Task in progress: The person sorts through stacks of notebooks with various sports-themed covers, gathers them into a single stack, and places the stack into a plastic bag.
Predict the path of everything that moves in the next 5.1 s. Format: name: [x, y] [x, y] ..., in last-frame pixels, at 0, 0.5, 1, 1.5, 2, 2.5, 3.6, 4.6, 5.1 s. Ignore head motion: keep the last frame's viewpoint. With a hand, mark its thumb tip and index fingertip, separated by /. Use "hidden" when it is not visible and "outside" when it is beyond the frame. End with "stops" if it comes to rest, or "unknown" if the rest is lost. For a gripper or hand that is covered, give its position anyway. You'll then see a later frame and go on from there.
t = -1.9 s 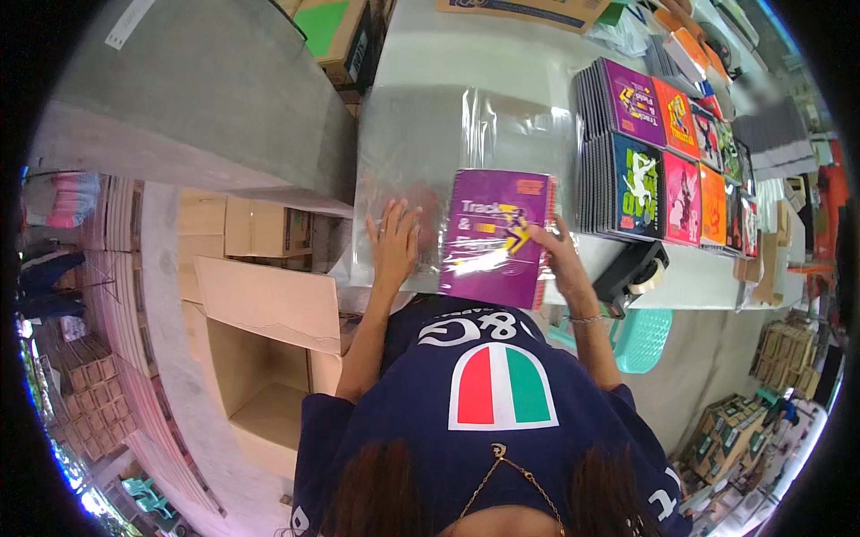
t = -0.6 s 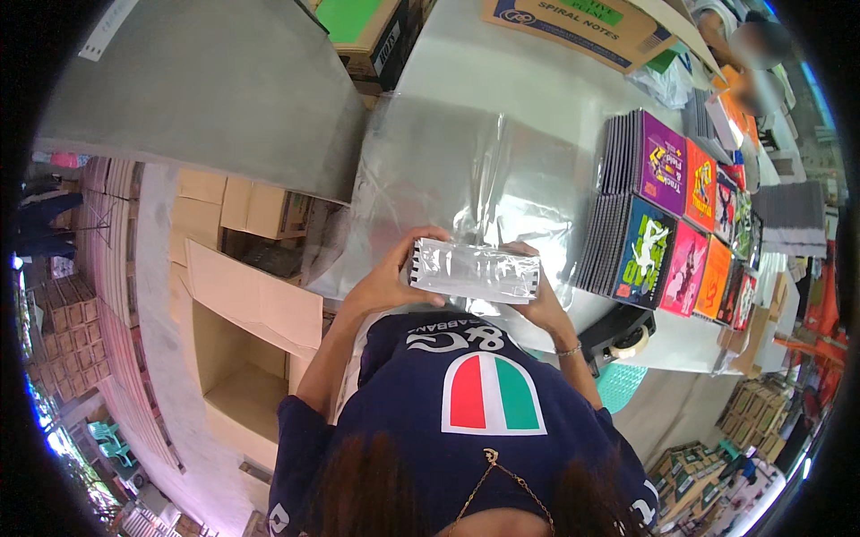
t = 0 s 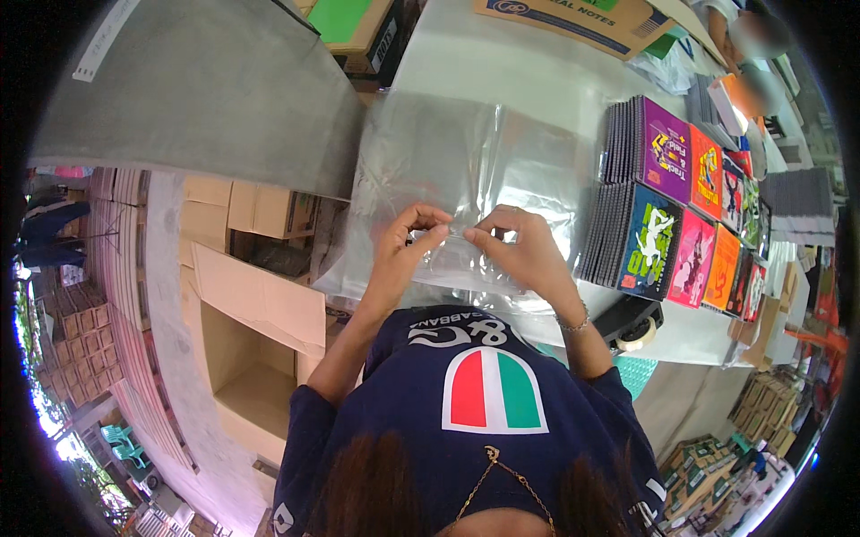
plastic-wrapped notebook bundle with purple cover: [468, 258] [470, 258] [465, 260] [464, 260] [470, 262] [468, 262] [467, 44] [455, 37] [455, 37]
clear plastic wrapping sheet: [464, 181] [464, 181] [464, 181] [464, 181] [464, 181] [464, 181] [464, 181] [478, 207] [469, 215]
left hand: [444, 231]/[446, 223] [444, 231]/[448, 219] [445, 228]/[445, 205] [438, 218]/[445, 208] [441, 258]/[426, 198] [433, 272]/[416, 235] [438, 51]/[437, 44] [362, 192]/[357, 190] [354, 184]/[342, 173]
right hand: [472, 241]/[480, 236] [474, 235]/[476, 238] [487, 282]/[482, 255] [475, 300]/[465, 244] [513, 318]/[535, 211] [492, 282]/[510, 244] [487, 62]/[493, 58] [548, 278]/[557, 260] [541, 289]/[555, 273]

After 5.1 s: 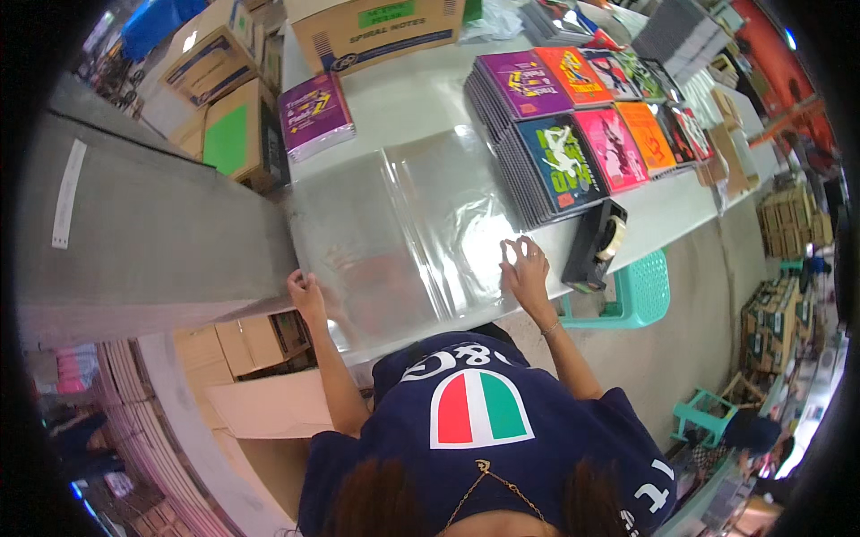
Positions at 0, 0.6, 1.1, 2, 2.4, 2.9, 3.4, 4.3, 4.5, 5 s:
clear plastic wrapping sheet: [407, 242] [443, 228] stops
purple Track & Field notebook: [524, 83] [524, 83] [524, 83] [524, 83] [509, 87] [591, 71] [673, 215] [668, 210] [668, 210] hidden
red-orange volleyball notebook: [575, 75] [575, 75] [575, 75] [575, 75] [575, 75] [575, 75] [575, 75] [552, 82] [635, 65] [634, 229]
navy and white karate notebook: [611, 74] [611, 74] [611, 74] [611, 74] [611, 74] [611, 74] [611, 74] [582, 71] [667, 83] [666, 219]
left hand: [310, 275]/[296, 272] [372, 229]/[346, 215] [495, 267]/[475, 255] [509, 229]/[494, 218] [505, 256]/[488, 250] [535, 256]/[520, 250] [580, 107]/[577, 98] [571, 76]/[582, 69] [648, 83]/[645, 57] [654, 208]/[651, 185]
right hand: [506, 263]/[508, 242] [581, 232]/[578, 222] [624, 220]/[620, 214] [588, 127]/[583, 123] [518, 91]/[526, 71] [603, 81]/[590, 56] [681, 214]/[677, 214] [594, 65]/[597, 54] [672, 67]/[673, 50] [700, 193]/[690, 177]

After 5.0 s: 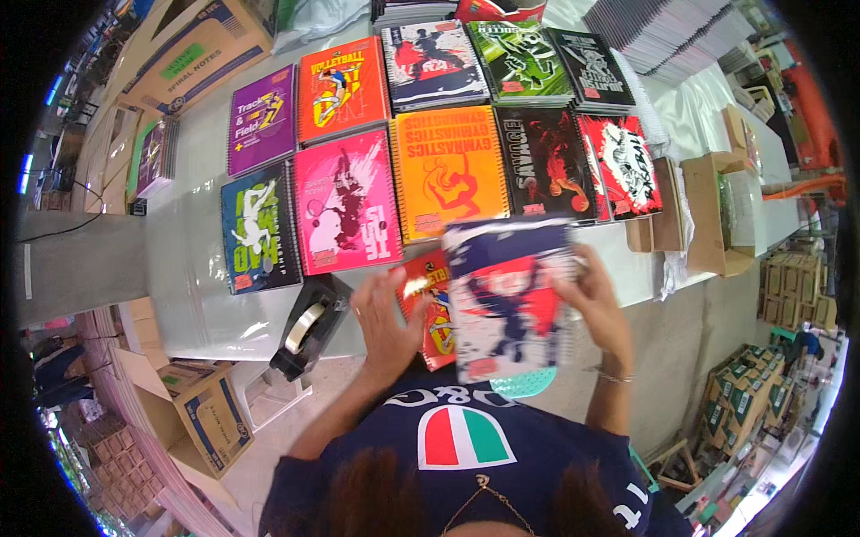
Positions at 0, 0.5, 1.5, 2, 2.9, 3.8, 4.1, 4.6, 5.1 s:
red-orange volleyball notebook: [429, 307] [402, 330] hidden hidden hidden hidden hidden hidden hidden
navy and white karate notebook: [508, 298] [449, 307] hidden hidden hidden hidden hidden hidden hidden
green soccer notebook: [519, 59] [506, 51] [429, 333] [421, 342] hidden hidden hidden hidden hidden
black jiu-jitsu notebook: [593, 70] [585, 66] [488, 286] [488, 308] [488, 308] hidden hidden hidden hidden
red and white baseball notebook: [622, 165] [622, 165] [622, 165] [636, 169] [443, 308] hidden hidden hidden hidden
black Savage basketball notebook: [544, 162] [544, 162] [544, 162] [549, 174] [419, 355] hidden hidden hidden hidden
pink tennis notebook: [345, 201] [345, 201] [345, 201] [345, 201] [339, 203] [390, 336] [390, 336] hidden hidden
orange gymnastics notebook: [450, 170] [450, 170] [450, 170] [450, 170] [440, 168] [466, 309] [450, 307] hidden hidden
dark blue badminton notebook: [259, 228] [259, 228] [259, 228] [259, 228] [259, 228] [259, 228] [242, 240] [434, 324] hidden
left hand: [425, 297]/[399, 269] [545, 72]/[562, 80] [417, 302]/[382, 277] [569, 172]/[591, 165] [395, 189]/[352, 163] [325, 251]/[312, 222] [275, 230]/[259, 213] [403, 326]/[378, 310] [416, 319]/[414, 307]
right hand: [553, 286]/[560, 246] [608, 77]/[622, 82] [540, 312]/[555, 286] [647, 166]/[666, 163] [452, 151]/[490, 112] [507, 294]/[521, 247] [504, 302]/[505, 280] [525, 272]/[517, 266] [489, 319]/[488, 307]

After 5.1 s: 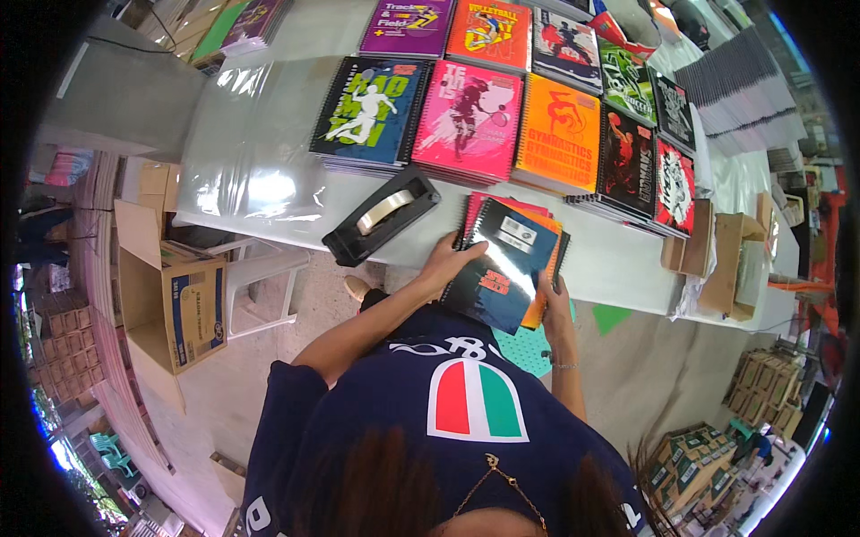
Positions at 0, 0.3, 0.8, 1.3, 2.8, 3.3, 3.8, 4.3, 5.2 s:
stack of assorted spiral notebooks with dark blue cover: [504, 264] [492, 301] [359, 255] [226, 131] [254, 147] [257, 131] stops
left hand: [486, 246]/[479, 240] [472, 284]/[470, 277] [307, 253]/[341, 198] [215, 159]/[215, 140] [220, 174]/[226, 146] [237, 132]/[249, 137] [237, 132]/[242, 142] [233, 127]/[237, 117] [211, 173]/[198, 164]
right hand: [546, 271]/[541, 266] [521, 322]/[522, 311] [380, 293]/[433, 258] [241, 156]/[261, 119] [266, 179]/[292, 141] [262, 131]/[279, 133] [270, 137]/[293, 134] [279, 133]/[307, 120] [307, 190]/[323, 174]

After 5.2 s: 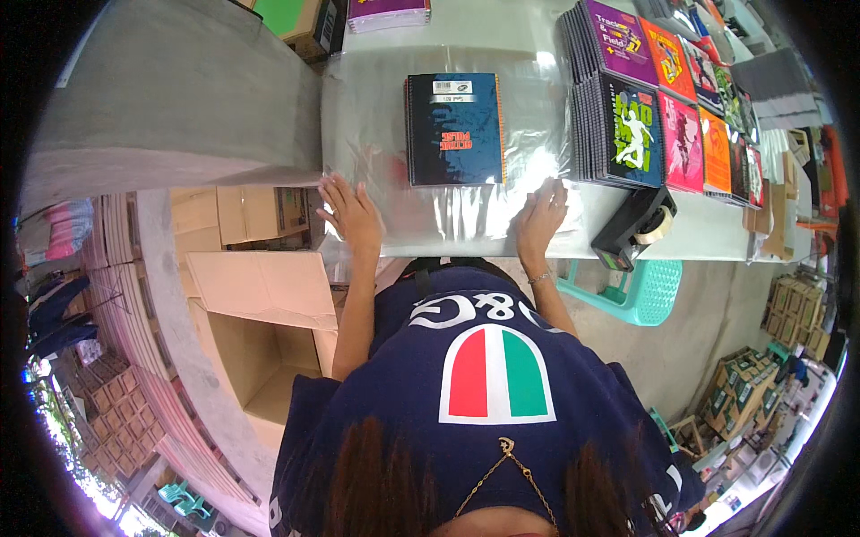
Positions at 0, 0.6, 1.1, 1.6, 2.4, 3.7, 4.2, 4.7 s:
left hand: [363, 185]/[332, 175] [350, 197]/[334, 187] [333, 205]/[330, 202] [331, 205]/[323, 188] [338, 209]/[344, 219] [420, 190]/[399, 175] [389, 197]/[374, 187] [338, 166]/[319, 160]
right hand: [529, 197]/[549, 180] [536, 199]/[548, 182] [570, 207]/[572, 207] [573, 204]/[574, 204] [565, 202]/[559, 198] [496, 187]/[508, 180] [529, 191]/[530, 185] [546, 181]/[569, 153]

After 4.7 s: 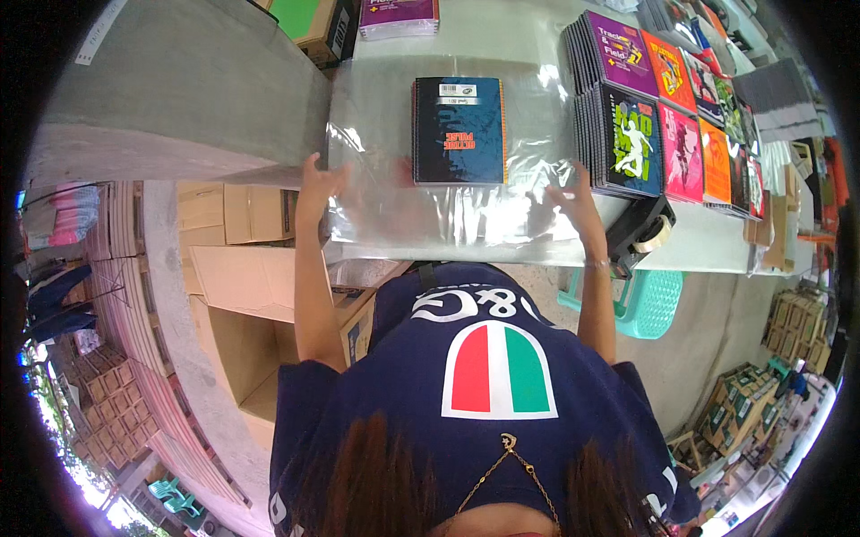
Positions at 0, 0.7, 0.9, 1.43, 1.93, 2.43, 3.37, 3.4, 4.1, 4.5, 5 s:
clear plastic wrapping sheet: [456, 158] [455, 151] [457, 147] [458, 141] stops
left hand: [346, 168]/[328, 161] [379, 111]/[387, 89] [396, 103]/[407, 90] [404, 104]/[405, 113] [443, 106]/[443, 117] [466, 116]/[462, 124] [440, 141]/[452, 108] [439, 142]/[450, 105] [477, 166]/[475, 101] [475, 161]/[479, 103] [482, 172]/[480, 101]
right hand: [548, 191]/[572, 165] [532, 131]/[550, 122] [534, 131]/[534, 120] [521, 123]/[522, 128] [494, 119]/[496, 130] [485, 126]/[483, 135] [480, 122]/[479, 130] [480, 122]/[479, 130] [485, 116]/[486, 127] [482, 124]/[483, 128] [483, 127]/[482, 132]

